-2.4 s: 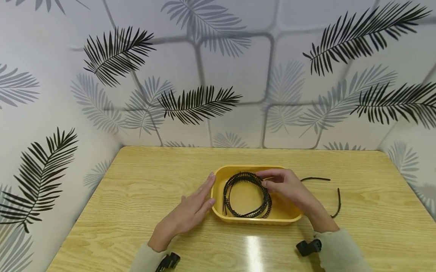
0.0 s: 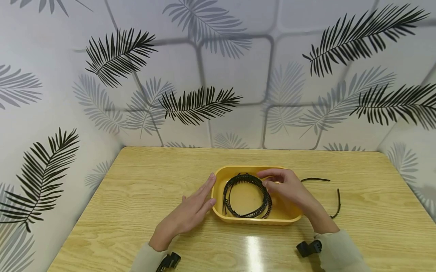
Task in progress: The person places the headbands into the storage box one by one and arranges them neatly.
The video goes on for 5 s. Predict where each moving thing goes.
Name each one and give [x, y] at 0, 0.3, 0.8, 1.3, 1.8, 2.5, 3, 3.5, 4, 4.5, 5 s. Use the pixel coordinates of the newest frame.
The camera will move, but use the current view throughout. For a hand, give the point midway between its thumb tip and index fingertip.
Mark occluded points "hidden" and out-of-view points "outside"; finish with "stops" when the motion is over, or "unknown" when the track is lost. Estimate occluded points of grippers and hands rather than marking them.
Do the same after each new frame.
right hand: [258, 176] [259, 175] [261, 173] [263, 172] [271, 170] [293, 171] [305, 177] [317, 184] [326, 190] [326, 198] [325, 200]

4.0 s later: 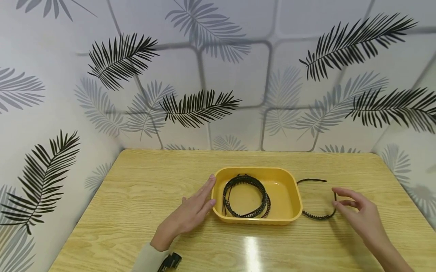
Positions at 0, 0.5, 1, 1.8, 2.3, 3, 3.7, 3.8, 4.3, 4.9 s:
black toothed headband: [315, 199] [315, 199] [315, 199] [325, 204] [330, 202] [332, 197] [329, 184] [327, 183] [313, 177] [292, 174]
right hand: [323, 190] [323, 198] [322, 200] [332, 198] [338, 194] [338, 189] [339, 179] [337, 178] [324, 173] [304, 169]

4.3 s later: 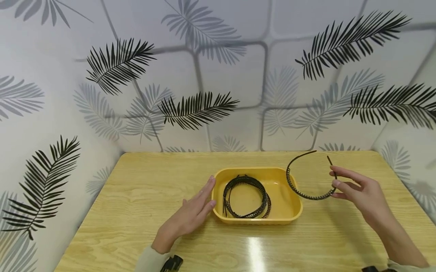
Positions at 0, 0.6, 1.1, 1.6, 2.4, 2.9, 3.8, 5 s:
black toothed headband: [311, 176] [290, 174] [275, 174] [261, 177] [248, 186] [246, 189] [245, 192] [244, 194]
right hand: [323, 171] [303, 168] [287, 168] [274, 169] [261, 176] [260, 179] [257, 182] [258, 187]

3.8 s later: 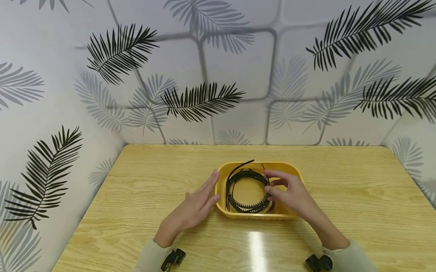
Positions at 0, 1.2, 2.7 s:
right hand: [261, 177] [262, 182] [273, 171]

